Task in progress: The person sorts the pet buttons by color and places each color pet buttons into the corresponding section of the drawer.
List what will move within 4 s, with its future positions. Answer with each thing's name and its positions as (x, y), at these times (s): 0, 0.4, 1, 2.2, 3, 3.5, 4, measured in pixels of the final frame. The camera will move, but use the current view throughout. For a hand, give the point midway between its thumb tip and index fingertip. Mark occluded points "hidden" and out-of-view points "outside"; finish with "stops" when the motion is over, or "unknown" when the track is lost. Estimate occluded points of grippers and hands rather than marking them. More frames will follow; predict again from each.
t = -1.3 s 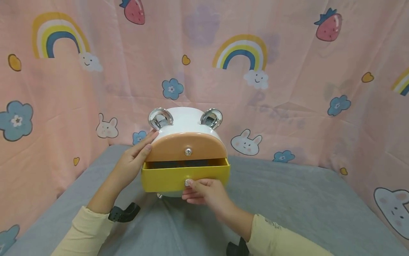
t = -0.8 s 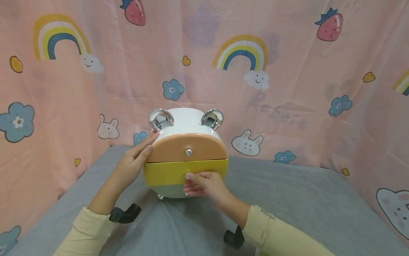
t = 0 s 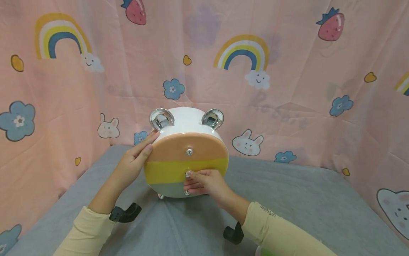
gray-green drawer: (180, 190) (180, 190) (184, 189) (185, 189) (186, 195) (189, 206) (190, 214)
right hand: (192, 176) (192, 182) (191, 196) (190, 193) (190, 204) (194, 229) (195, 247)

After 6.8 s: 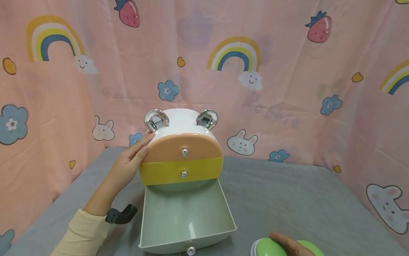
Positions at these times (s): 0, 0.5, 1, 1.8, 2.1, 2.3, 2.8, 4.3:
green pet button: hidden hidden (263, 225) (211, 203) (202, 204) (201, 206) (200, 216) (189, 225)

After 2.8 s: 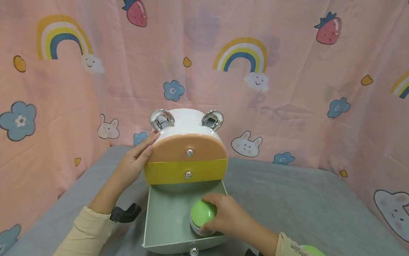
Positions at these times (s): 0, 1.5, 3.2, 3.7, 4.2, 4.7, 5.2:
green pet button: (204, 217) (193, 226) stops
green pet button: (312, 252) (312, 252) (312, 252) (309, 249) (305, 247) (262, 215) (226, 202)

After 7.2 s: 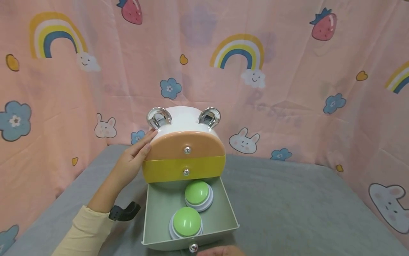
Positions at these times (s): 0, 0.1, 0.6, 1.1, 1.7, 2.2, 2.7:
gray-green drawer: (189, 215) (189, 215) (189, 214) (187, 202) (185, 191) (185, 187) (184, 187)

